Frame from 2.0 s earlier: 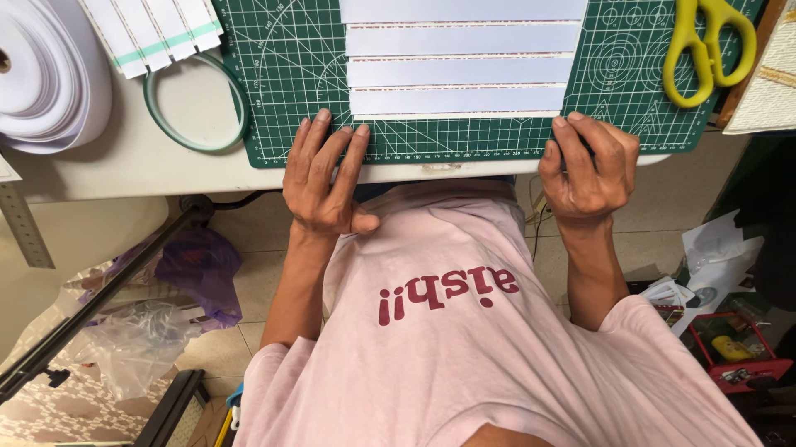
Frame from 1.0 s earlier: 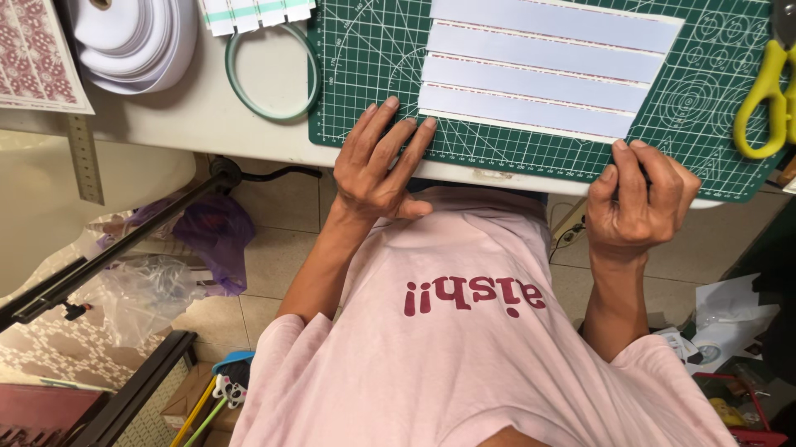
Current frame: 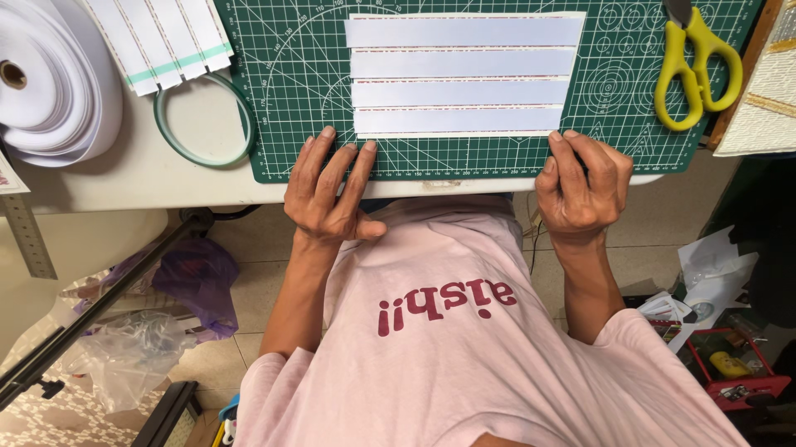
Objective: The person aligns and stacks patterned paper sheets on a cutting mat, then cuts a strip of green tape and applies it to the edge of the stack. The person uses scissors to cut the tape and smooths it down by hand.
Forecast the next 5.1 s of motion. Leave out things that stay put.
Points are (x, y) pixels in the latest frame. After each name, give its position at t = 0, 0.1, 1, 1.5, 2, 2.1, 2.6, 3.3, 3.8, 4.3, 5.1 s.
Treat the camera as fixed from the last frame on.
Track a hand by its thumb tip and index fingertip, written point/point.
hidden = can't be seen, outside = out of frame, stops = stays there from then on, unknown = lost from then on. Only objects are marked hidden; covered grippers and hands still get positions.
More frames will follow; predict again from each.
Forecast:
green tape roll: (204, 119) (204, 119) (204, 119) (198, 110) (241, 104) (318, 109) (428, 144) (424, 154) (388, 211) (375, 185) (409, 198)
left hand: (385, 231)/(374, 145) (385, 231)/(374, 144) (385, 234)/(371, 150) (229, 130)/(228, 132) (248, 203)/(233, 191) (280, 251)/(277, 222) (336, 235)/(366, 211) (325, 235)/(362, 214) (345, 303)/(368, 278) (379, 319)/(382, 289) (416, 321)/(408, 313)
right hand: (549, 148)/(550, 133) (552, 149)/(552, 133) (556, 155)/(557, 137) (577, 156)/(573, 136) (598, 179)/(590, 147) (561, 184)/(549, 149) (495, 213)/(475, 167) (494, 208)/(477, 176) (456, 262)/(442, 244) (391, 280)/(401, 279) (433, 303)/(414, 266)

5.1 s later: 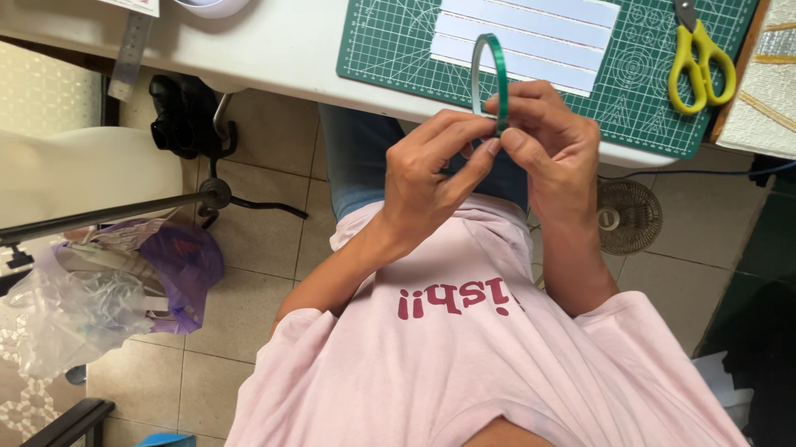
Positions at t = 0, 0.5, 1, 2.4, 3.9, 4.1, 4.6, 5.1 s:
green tape roll: (490, 87) (457, 87) (451, 90) (435, 187) (413, 178) (413, 178) (417, 184) (406, 197)
left hand: (497, 140)/(498, 121) (490, 137)/(484, 116) (485, 128)/(483, 110) (451, 218)/(447, 150) (422, 165)/(422, 148) (423, 165)/(422, 148) (429, 183)/(426, 156) (414, 190)/(416, 174)
right hand: (510, 136)/(500, 106) (491, 132)/(506, 101) (489, 127)/(506, 106) (460, 156)/(467, 153) (429, 104)/(435, 101) (427, 102)/(433, 97) (428, 99)/(443, 91) (419, 98)/(436, 87)

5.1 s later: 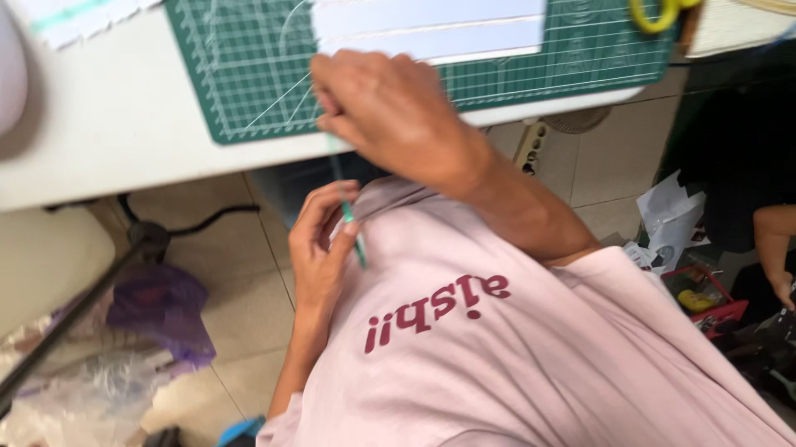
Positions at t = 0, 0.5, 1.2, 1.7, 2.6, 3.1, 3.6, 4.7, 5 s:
green tape roll: (353, 233) (362, 235) (358, 244) (361, 247) (361, 240) (366, 246) (367, 248) (364, 258) (365, 260)
yellow-handled scissors: (659, 10) (659, 10) outside outside (485, 192) (488, 191) (488, 193) (477, 205) (475, 206)
strip of green tape: (336, 164) (338, 160) (335, 164) (345, 165) (345, 150) (351, 148) (352, 153) stops
left hand: (359, 224)/(355, 198) (372, 239)/(362, 202) (361, 238)/(359, 210) (369, 239)/(362, 209) (368, 234)/(361, 202) (376, 252)/(363, 205) (382, 252)/(364, 209) (378, 259)/(363, 198) (378, 260)/(365, 198)
right hand: (322, 119)/(339, 102) (320, 110)/(342, 94) outside (666, 10)/outside (529, 240)/(485, 182) (528, 234)/(487, 183) (533, 234)/(491, 183) (518, 234)/(479, 199) (515, 229)/(480, 195)

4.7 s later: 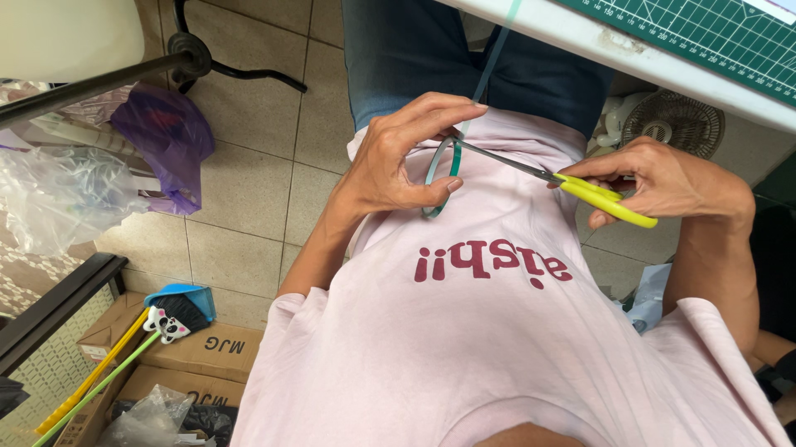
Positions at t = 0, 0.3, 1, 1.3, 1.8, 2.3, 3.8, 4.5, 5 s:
green tape roll: (442, 176) (442, 178) (439, 185) (433, 185) (417, 193) (410, 182) (548, 135) (494, 166) (493, 156)
yellow-handled scissors: (566, 183) (564, 183) (620, 196) (705, 156) (751, 130) hidden outside stops
strip of green tape: (494, 56) (496, 57) (497, 52) (495, 54) (483, 55) (505, 23) stops
strip of green tape: hidden hidden hidden hidden hidden hidden hidden (538, 114) (541, 66)
left hand: (453, 184)/(479, 112) (453, 185)/(482, 113) (449, 194)/(479, 115) (446, 193)/(471, 117) (421, 195)/(441, 128) (413, 182)/(395, 108) (548, 158)/(585, 132) (506, 201)/(521, 118) (501, 196)/(512, 117)
right hand: (581, 232)/(555, 181) (582, 226)/(560, 178) (634, 227)/(608, 183) (679, 208)/(667, 154) (695, 178)/(696, 131) unknown

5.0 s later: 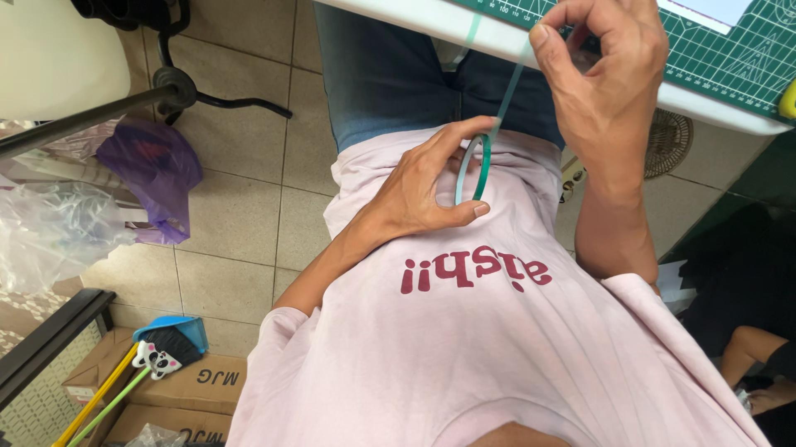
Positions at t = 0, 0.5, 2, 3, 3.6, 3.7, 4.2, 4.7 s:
green tape roll: (473, 171) (467, 174) (465, 178) (457, 191) (459, 189) (458, 190) (455, 192) (455, 196)
yellow-handled scissors: (789, 99) (789, 99) hidden (575, 203) (561, 198) stops
left hand: (482, 209)/(489, 134) (481, 200)/(485, 139) (481, 191)/(483, 137) (478, 191)/(475, 148) (482, 195)/(486, 142) (480, 197)/(490, 147) (474, 202)/(488, 146) (476, 203)/(488, 146)
right hand: (542, 41)/(552, 37) (533, 33)/(545, 33) (734, 167)/(746, 154) (579, 254)/(568, 198) (572, 245)/(557, 195) (573, 244)/(558, 196) (573, 243)/(558, 197) (572, 238)/(558, 196)

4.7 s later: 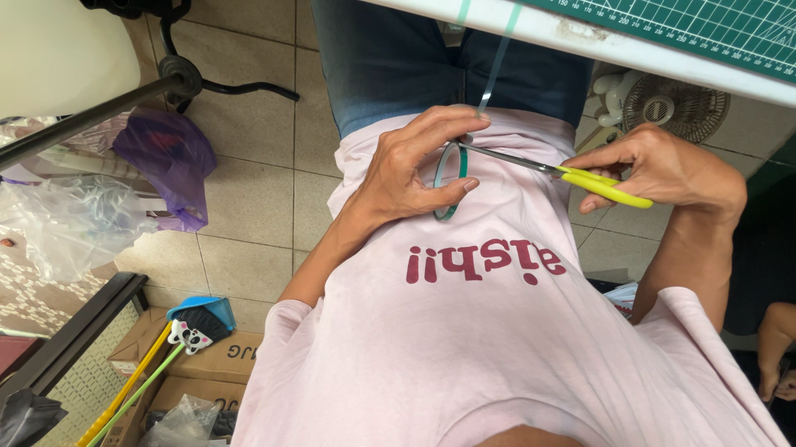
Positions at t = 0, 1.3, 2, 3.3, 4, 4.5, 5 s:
green tape roll: (450, 180) (438, 186) (428, 195) (430, 223) (419, 215) (393, 31) hidden
yellow-handled scissors: (565, 174) hidden outside stops
strip of green tape: (499, 60) (486, 60) (493, 69) (532, 71) (549, 68) (653, 46) (701, 56)
left hand: (473, 186)/(482, 124) (460, 192)/(461, 139) (437, 196)/(449, 128) (437, 244)/(497, 131) (445, 229)/(500, 134) (421, 71)/outside outside
right hand: (582, 215)/(566, 172) (675, 147)/(686, 113) (561, 24)/(562, 9) (594, 3)/(531, 4) outside (783, 30)/(770, 28) (792, 35)/(795, 25)

